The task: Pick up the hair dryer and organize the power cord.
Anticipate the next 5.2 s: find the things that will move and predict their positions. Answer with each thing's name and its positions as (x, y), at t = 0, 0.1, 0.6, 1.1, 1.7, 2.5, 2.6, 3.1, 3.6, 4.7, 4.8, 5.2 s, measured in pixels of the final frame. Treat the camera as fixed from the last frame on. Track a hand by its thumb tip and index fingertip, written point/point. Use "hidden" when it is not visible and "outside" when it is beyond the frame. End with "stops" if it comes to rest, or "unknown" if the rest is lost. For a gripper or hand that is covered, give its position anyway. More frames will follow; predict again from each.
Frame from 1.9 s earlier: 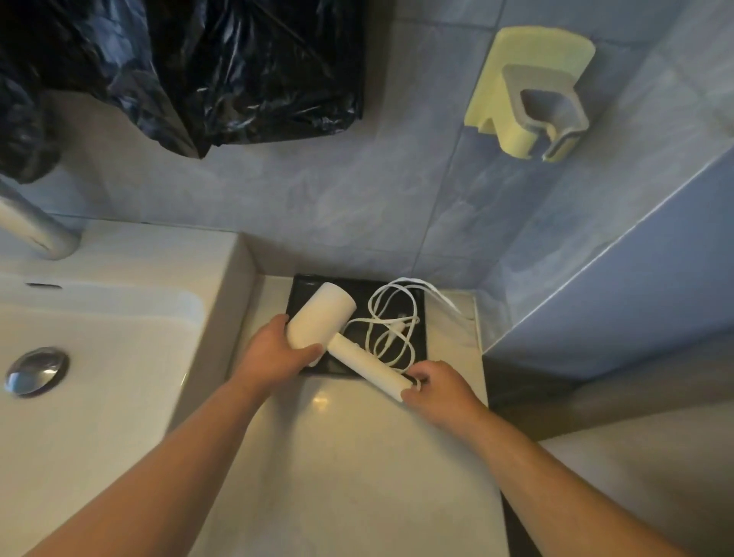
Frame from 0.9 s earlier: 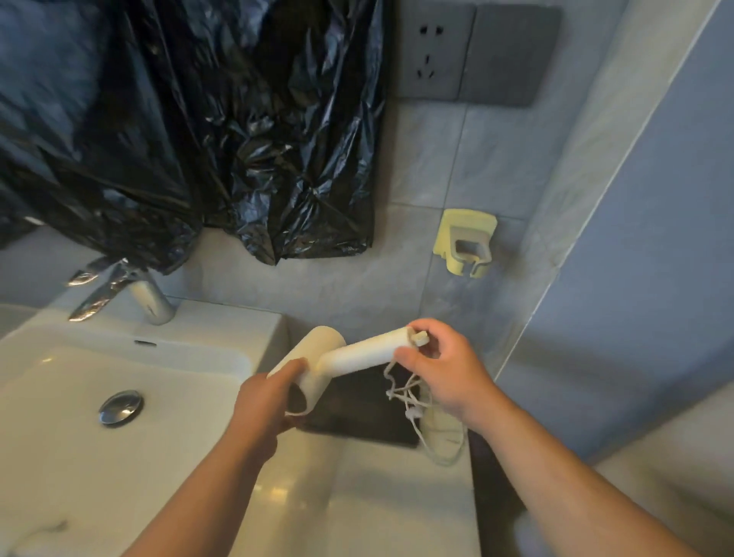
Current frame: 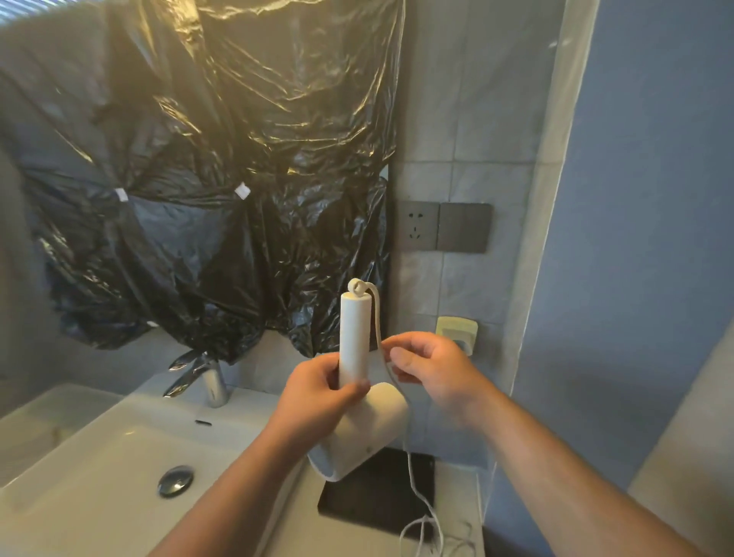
white hair dryer with power cord: (357, 400) (355, 402) (358, 374) (348, 323) (321, 281) (327, 248) (326, 241) (330, 243) (307, 224) (314, 329) (309, 336) (310, 270)
left hand: (367, 383)/(361, 384) (367, 384)/(363, 383) (353, 332)/(355, 327) (298, 326)/(329, 233) (247, 267)/(273, 214) (261, 259)/(260, 243) (270, 255)/(286, 216) (283, 270)/(288, 222) (290, 243)/(285, 233) (258, 331)/(261, 338) (278, 328)/(260, 339) (306, 285)/(298, 285)
right hand: (387, 351)/(380, 346) (378, 369)/(379, 353) (401, 352)/(398, 356) (365, 274)/(382, 273) (330, 209)/(358, 227) (325, 239)/(362, 214) (321, 227)/(357, 214) (357, 228)/(358, 232) (321, 275)/(319, 294) (345, 306)/(338, 302) (339, 300)/(336, 298) (324, 259)/(312, 262)

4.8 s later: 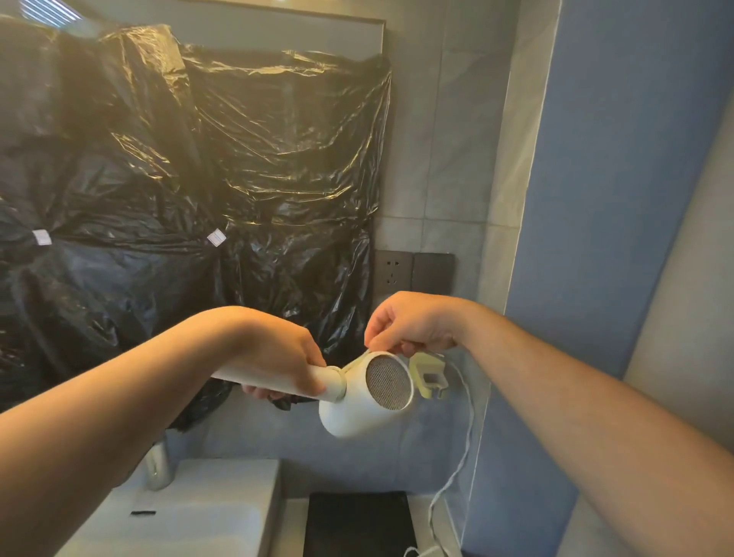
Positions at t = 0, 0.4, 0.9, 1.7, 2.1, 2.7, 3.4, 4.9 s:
white hair dryer with power cord: (347, 389) (331, 323) (348, 291) (347, 318) (366, 401) (353, 377) (354, 332) (434, 425)
left hand: (323, 385)/(308, 399) (328, 338)/(314, 338) (342, 305)/(333, 324) (335, 323)/(322, 370) (348, 408)/(323, 411) (354, 392)/(322, 392) (361, 356)/(339, 374) (446, 443)/(402, 358)
right hand: (369, 351)/(368, 349) (356, 313)/(344, 317) (358, 318)/(353, 329) (374, 365)/(369, 358) (383, 360)/(379, 357) (346, 343)/(346, 346) (367, 337)/(364, 342) (438, 436)/(437, 446)

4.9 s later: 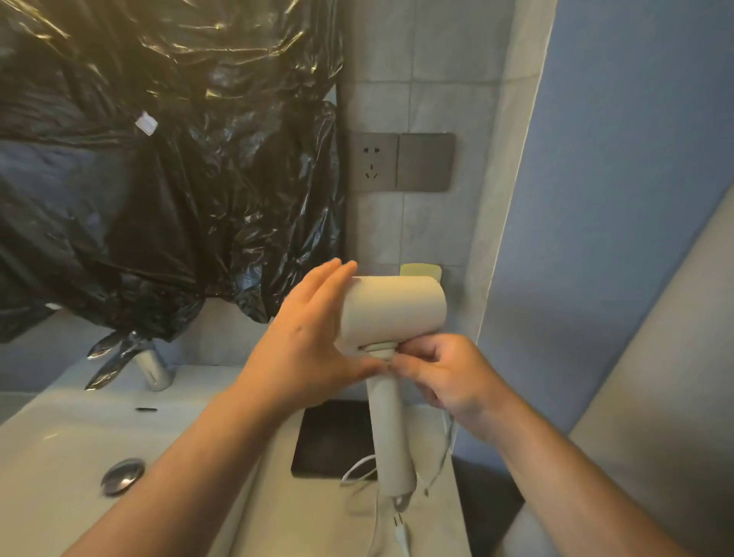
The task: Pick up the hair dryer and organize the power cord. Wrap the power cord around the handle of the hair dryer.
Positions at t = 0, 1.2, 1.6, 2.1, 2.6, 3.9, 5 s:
white hair dryer with power cord: (384, 342) outside outside outside outside outside outside
left hand: (391, 363)/(352, 262) outside/(311, 549) outside outside outside outside outside
right hand: (390, 355)/(386, 366) outside outside outside outside outside outside

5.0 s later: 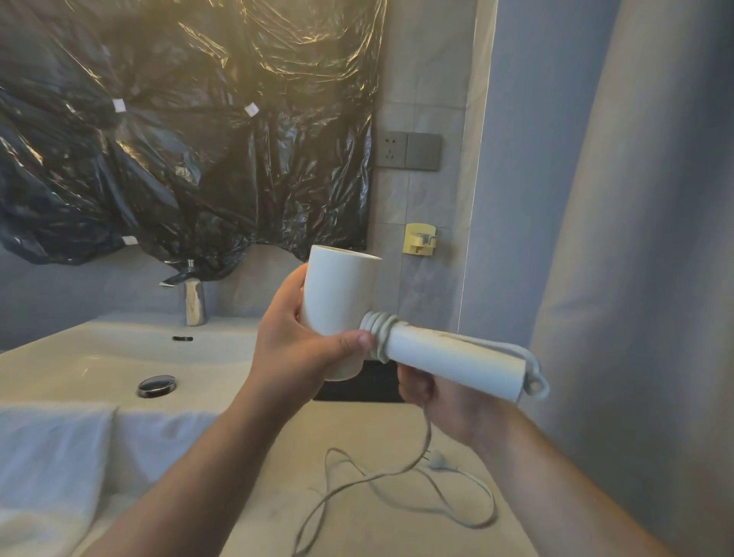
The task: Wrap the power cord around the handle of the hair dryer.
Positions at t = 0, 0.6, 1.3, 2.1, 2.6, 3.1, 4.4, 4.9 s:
white hair dryer with power cord: (376, 332) (357, 327) (362, 340) (370, 366) (375, 367) (371, 373) (359, 342) (370, 353)
left hand: (378, 342)/(340, 270) (375, 346)/(312, 260) (378, 359)/(316, 273) (370, 386)/(346, 284) (384, 395)/(347, 273) (373, 364)/(361, 280) (366, 340)/(320, 274) (373, 330)/(349, 274)
right hand: (402, 340)/(403, 337) (384, 371)/(379, 391) (397, 371)/(373, 341) (381, 368)/(400, 375) (398, 369)/(405, 374) (388, 369)/(396, 380) (395, 375)/(384, 389) (397, 346)/(408, 363)

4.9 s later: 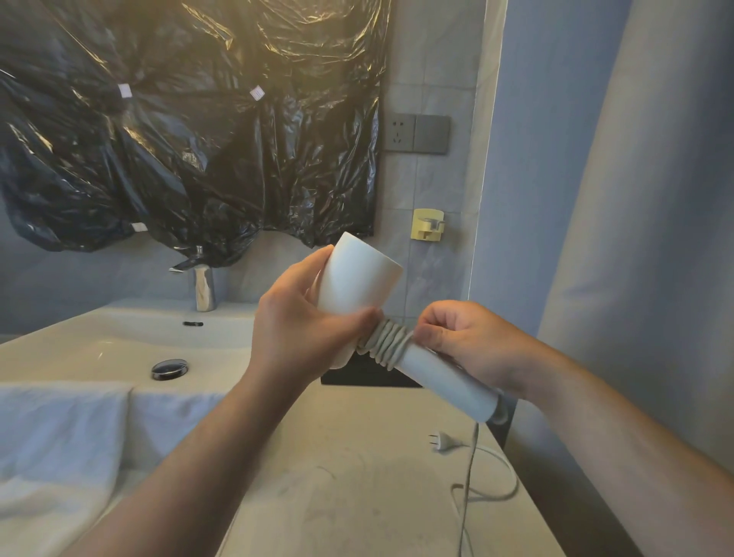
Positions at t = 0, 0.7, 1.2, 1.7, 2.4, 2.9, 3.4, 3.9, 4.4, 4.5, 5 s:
white hair dryer with power cord: (378, 333) (385, 343) (393, 344) (368, 325) (360, 323) (355, 328) (371, 354) (392, 353) (399, 358) (401, 355) (380, 332)
left hand: (382, 310)/(358, 254) (399, 328)/(368, 281) (392, 317)/(366, 289) (363, 301)/(327, 288) (350, 309)/(311, 312) (349, 312)/(303, 308) (375, 342)/(341, 315) (407, 359)/(364, 289) (394, 327)/(370, 288) (392, 323)/(368, 288) (365, 305)/(338, 299)
right hand: (406, 327)/(416, 344) (414, 342)/(426, 348) (446, 354)/(427, 340) (390, 363)/(372, 359) (370, 368)/(386, 302) (376, 377)/(372, 307) (408, 368)/(400, 372) (413, 360)/(420, 356) (444, 361)/(434, 350) (453, 347)/(435, 343) (413, 352)/(415, 337)

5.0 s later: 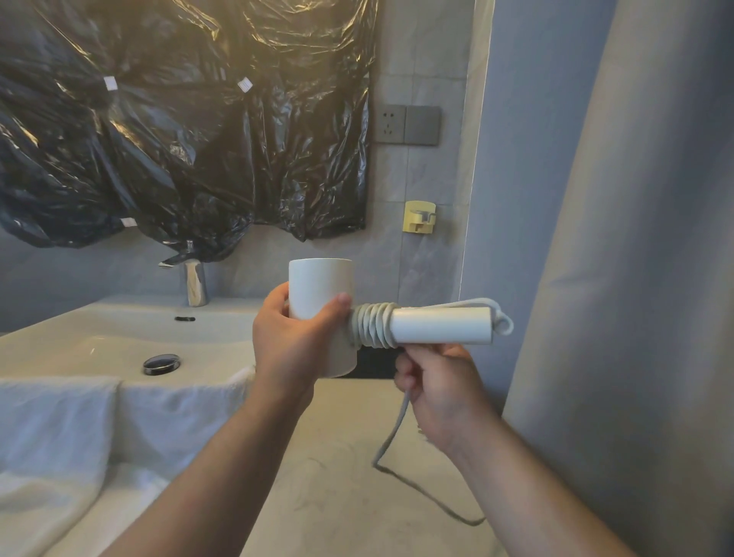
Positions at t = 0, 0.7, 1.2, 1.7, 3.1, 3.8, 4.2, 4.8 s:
white hair dryer with power cord: (365, 323) (349, 324) (355, 328) (358, 340) (365, 349) (351, 280) (343, 279) (347, 288)
left hand: (348, 296)/(322, 290) (347, 310)/(304, 285) (351, 317)/(313, 287) (360, 326)/(324, 287) (365, 322)/(355, 269) (334, 255)/(307, 247) (341, 264)/(285, 218) (342, 271)/(299, 226)
right hand: (398, 342)/(399, 327) (383, 370)/(384, 366) (406, 358)/(381, 334) (404, 366)/(379, 343) (393, 356)/(419, 369) (389, 321)/(374, 318) (386, 327)/(376, 337) (411, 333)/(374, 283)

